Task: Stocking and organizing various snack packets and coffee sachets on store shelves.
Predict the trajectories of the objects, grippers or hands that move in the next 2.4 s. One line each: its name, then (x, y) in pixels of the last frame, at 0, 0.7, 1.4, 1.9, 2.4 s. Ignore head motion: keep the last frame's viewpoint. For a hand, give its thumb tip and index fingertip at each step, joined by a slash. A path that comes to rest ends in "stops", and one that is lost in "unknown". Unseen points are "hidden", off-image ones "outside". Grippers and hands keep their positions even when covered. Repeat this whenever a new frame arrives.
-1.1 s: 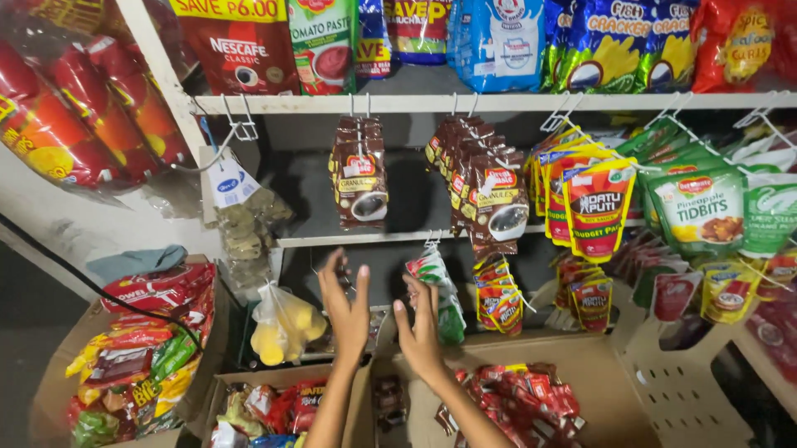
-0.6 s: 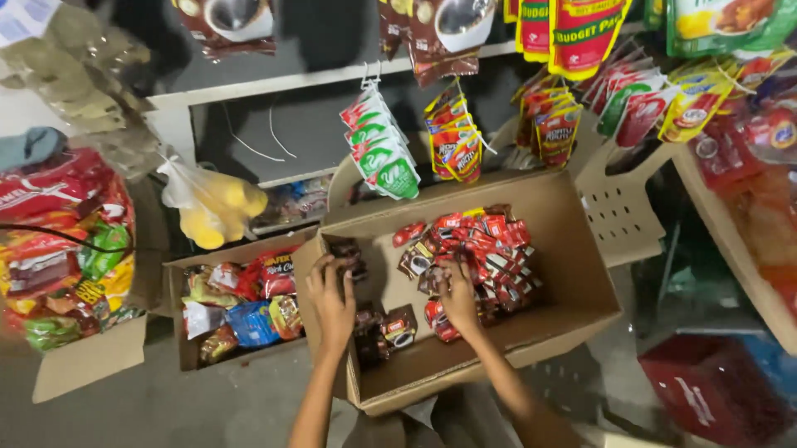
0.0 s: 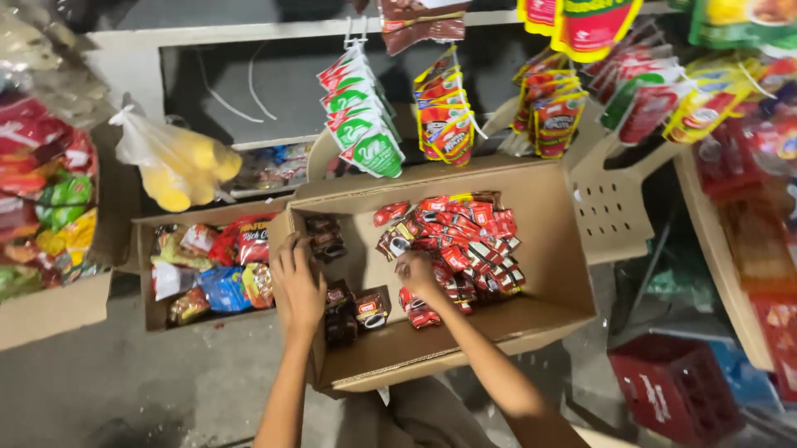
brown coffee granules sachet: (396, 240) (384, 246) (346, 262) (346, 270) (320, 245)
brown coffee granules sachet: hidden hidden hidden (394, 262) (394, 241)
left hand: (316, 266)/(306, 240) (344, 266)/(330, 253) (350, 270)/(336, 249) (348, 273)/(335, 252) (334, 239)/(324, 234)
right hand: (400, 270)/(401, 262) (386, 260)/(398, 234) (379, 262)/(362, 245) (404, 248)/(401, 234) (400, 220)/(402, 211)

